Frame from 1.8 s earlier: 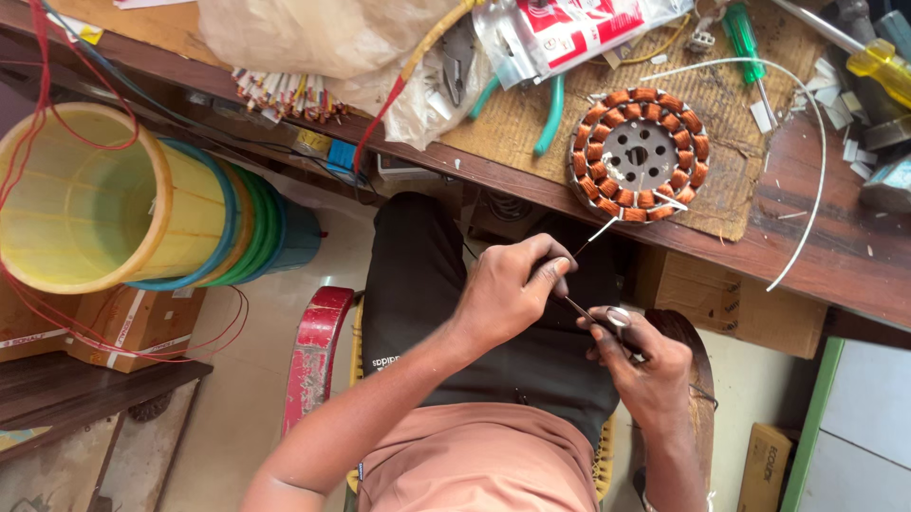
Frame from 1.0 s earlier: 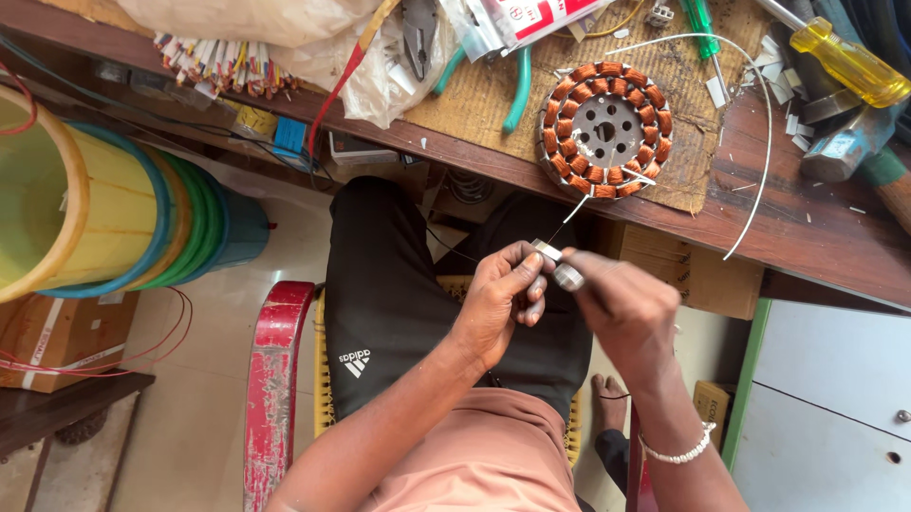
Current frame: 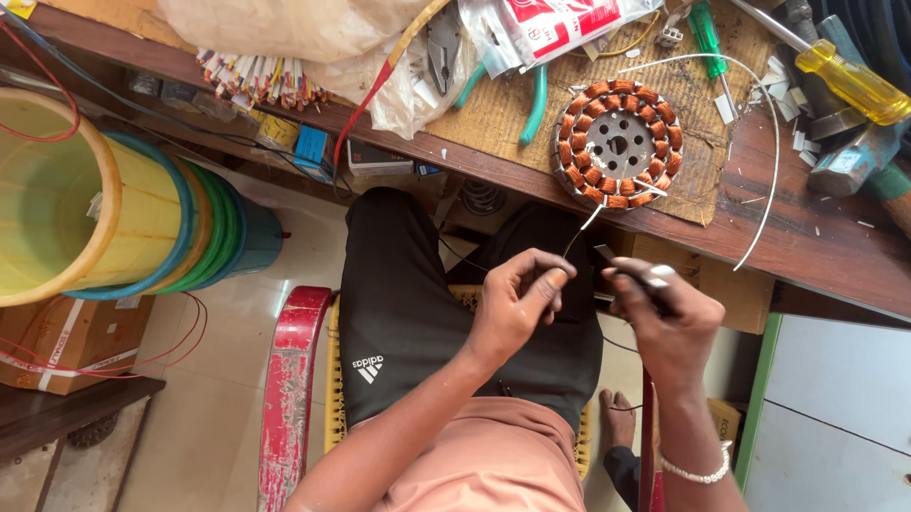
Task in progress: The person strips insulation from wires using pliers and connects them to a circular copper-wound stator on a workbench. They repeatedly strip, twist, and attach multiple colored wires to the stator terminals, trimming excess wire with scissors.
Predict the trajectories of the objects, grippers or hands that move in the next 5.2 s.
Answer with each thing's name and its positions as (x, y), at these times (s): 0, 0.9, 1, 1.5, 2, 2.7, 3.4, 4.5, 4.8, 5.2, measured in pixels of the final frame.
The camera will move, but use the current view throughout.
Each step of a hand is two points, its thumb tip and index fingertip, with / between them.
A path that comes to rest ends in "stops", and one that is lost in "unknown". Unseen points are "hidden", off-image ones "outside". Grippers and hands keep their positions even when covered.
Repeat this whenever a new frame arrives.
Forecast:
small steel scissors: (641, 280) (602, 297) (603, 279) (594, 291) (659, 307) (602, 274) (576, 288) (605, 327) (642, 322) (588, 301)
left hand: (562, 273)/(572, 272) (544, 274)/(554, 298) (544, 276)/(554, 298) (542, 264)/(562, 281) (523, 234)/(520, 225) (550, 267)/(561, 287) (549, 268)/(556, 280) (602, 258)/(601, 254) (559, 285)/(556, 285) (560, 286)/(559, 294)
right hand: (621, 279)/(621, 260) (599, 302)/(599, 282) (598, 284)/(601, 266) (589, 291)/(585, 272) (654, 303)/(652, 288) (598, 273)/(601, 256) (580, 295)/(577, 270) (606, 326)/(599, 314) (631, 322)/(635, 304) (602, 305)/(593, 279)

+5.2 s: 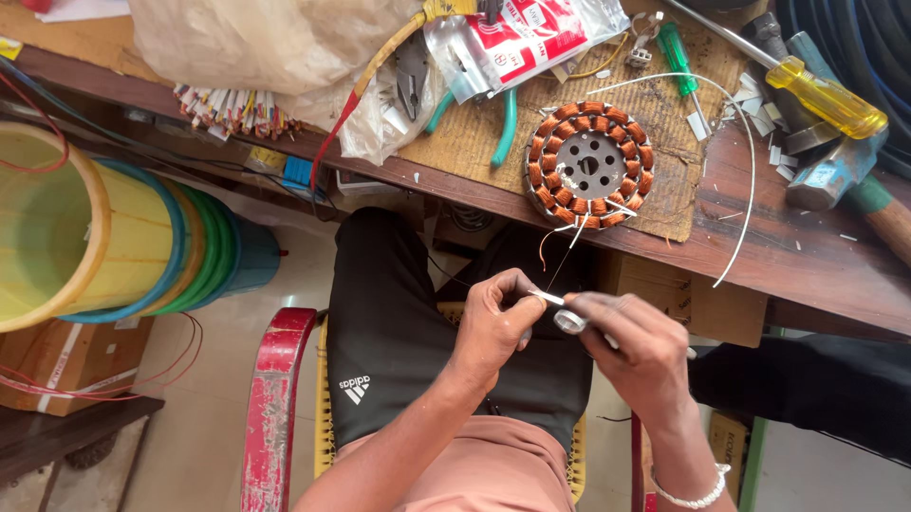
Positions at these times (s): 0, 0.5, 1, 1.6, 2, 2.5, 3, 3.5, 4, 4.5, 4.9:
small steel scissors: (569, 316) (654, 326) (673, 341) (621, 322) (579, 298) (564, 289) (578, 271) (768, 313) (725, 188) (810, 280) (697, 318)
left hand: (543, 301)/(542, 309) (577, 331)/(589, 298) (525, 255)/(534, 216) (538, 277)/(547, 297) (537, 278)/(548, 297) (532, 280)/(545, 302) (532, 283)/(545, 304) (554, 341)/(556, 339) (599, 320)/(608, 304) (576, 247)/(569, 241) (616, 259)/(659, 225)
right hand: (584, 320)/(574, 295) (635, 318)/(636, 301) (655, 336)/(661, 320) (605, 317)/(607, 299) (585, 300)/(578, 277) (578, 300)/(569, 277) (581, 279)/(577, 257) (705, 278)/(706, 272) (711, 198)/(730, 166) (784, 259)/(778, 237) (697, 297)/(680, 285)

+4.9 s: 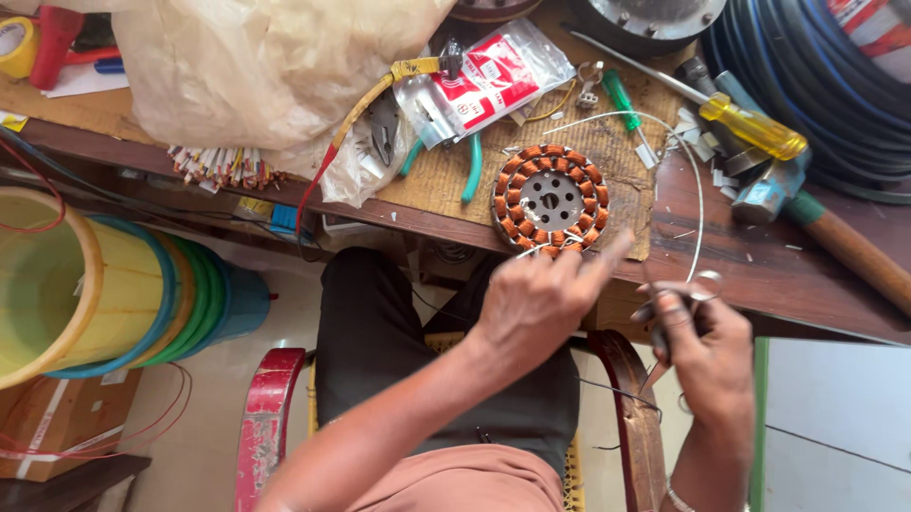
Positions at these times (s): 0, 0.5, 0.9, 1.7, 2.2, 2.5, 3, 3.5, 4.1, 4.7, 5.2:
small steel scissors: (666, 320) (635, 315) (558, 280) (559, 277) (685, 191) (654, 161) stops
sleeved bunch of red, yellow and blue wires: hidden hidden hidden hidden hidden hidden hidden (229, 160) (229, 174) (285, 176) (300, 206)
left hand: (580, 266)/(615, 233) (532, 279)/(520, 283) (530, 288)/(530, 298) (534, 299)/(535, 306) (529, 424)/(535, 419) (309, 287)/(306, 279) (274, 153)/(253, 131) (220, 167)/(211, 170) (211, 193)/(198, 183) (264, 179)/(243, 157) (268, 162)/(248, 143)
right hand: (662, 300)/(647, 290) (621, 325)/(619, 294) (562, 290)/(562, 271) (564, 290)/(561, 269) (663, 166)/(662, 155) (654, 207)/(656, 203) (627, 258)/(628, 262) (600, 233)/(600, 239) (583, 280)/(579, 284) (309, 164)/(298, 184) (298, 230)/(299, 245)

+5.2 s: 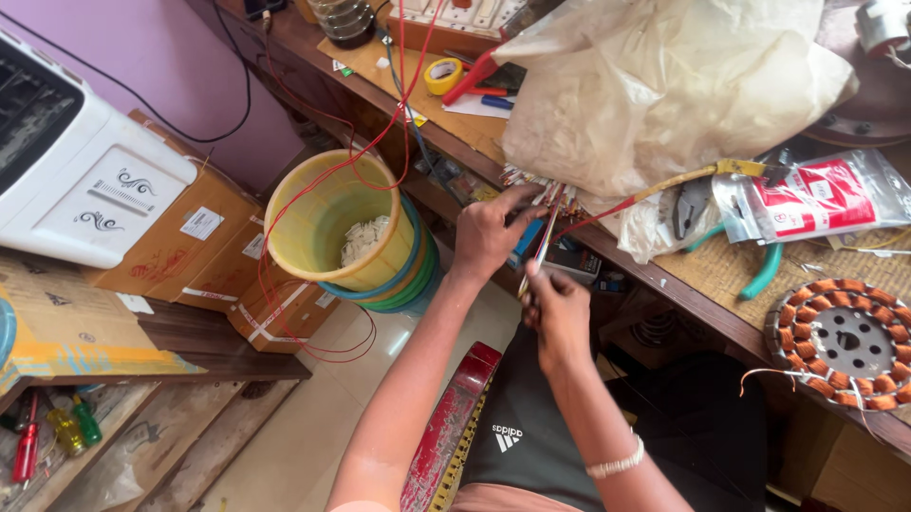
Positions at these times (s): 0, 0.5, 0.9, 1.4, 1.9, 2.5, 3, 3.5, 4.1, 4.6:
sleeved bunch of red, yellow and blue wires: (542, 249) (552, 374) (563, 399) (536, 426) (580, 405) (583, 420) (598, 424) outside (882, 432) (880, 428)
left hand: (543, 207)/(535, 186) (545, 330)/(562, 324) (573, 389)/(579, 389) (520, 380)/(516, 347) (600, 445)/(607, 437) (612, 464)/(617, 460) (636, 474)/(637, 466) outside (850, 418)/(880, 408) (865, 431)/(871, 411)
right hand: (532, 267)/(523, 278) (551, 402)/(538, 417) (600, 394)/(591, 384) (616, 423)/(614, 421) (607, 452)/(610, 448) (627, 477)/(626, 456) outside (849, 449)/(867, 433) (909, 454)/outside outside

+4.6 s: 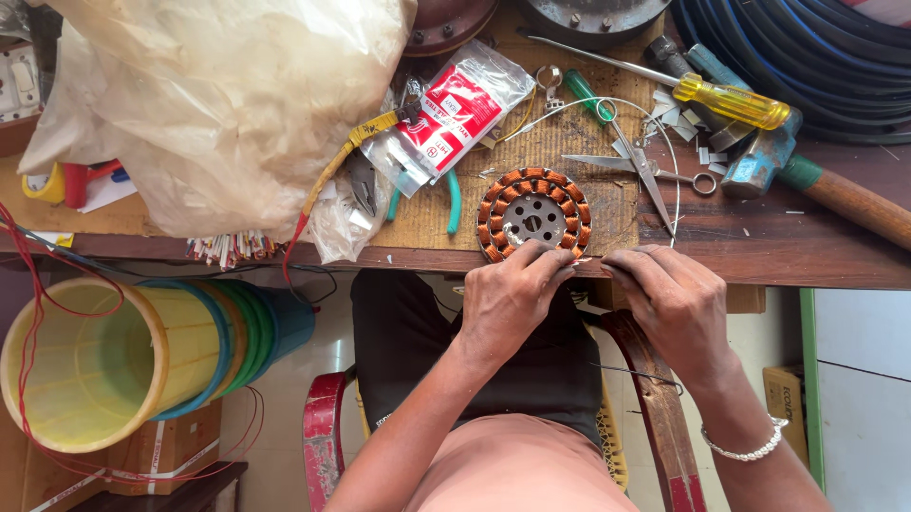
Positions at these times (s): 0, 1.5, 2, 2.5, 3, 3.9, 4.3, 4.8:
right hand: (614, 269)/(617, 256) (620, 266)/(625, 253) (614, 257)/(620, 243) (610, 268)/(617, 251) (603, 252)/(607, 236) (590, 276)/(578, 263) (591, 271)/(596, 266) (601, 264)/(599, 271)

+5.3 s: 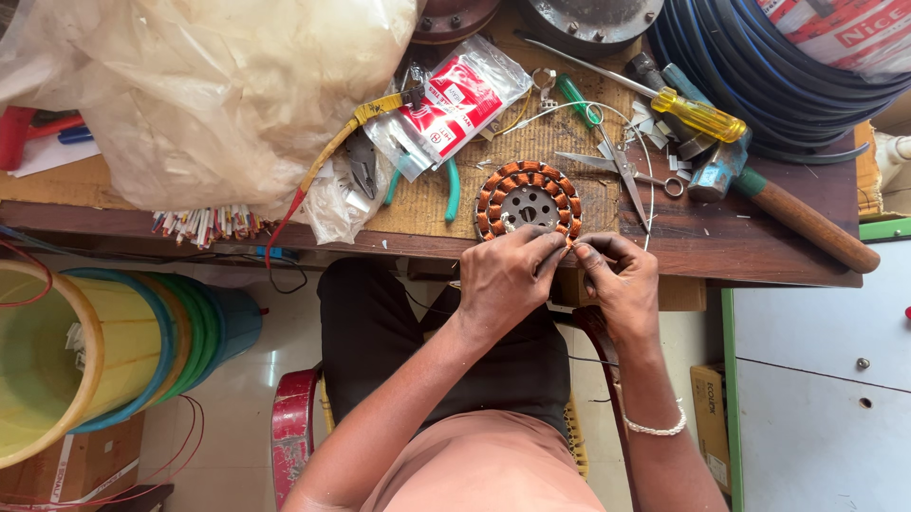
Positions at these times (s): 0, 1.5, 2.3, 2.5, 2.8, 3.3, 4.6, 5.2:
left hand: (561, 251)/(560, 238) (544, 261)/(560, 246) (552, 255)/(561, 239) (559, 254)/(561, 239) (558, 254)/(556, 240) (556, 249)/(555, 241) (566, 254)/(563, 241) (564, 248)/(563, 236)
right hand: (577, 247)/(574, 242) (581, 239)/(587, 230) (579, 237)/(584, 228) (572, 237)/(574, 228) (566, 270)/(571, 257) (566, 273)/(571, 259) (569, 237)/(575, 227) (566, 246)/(570, 232)

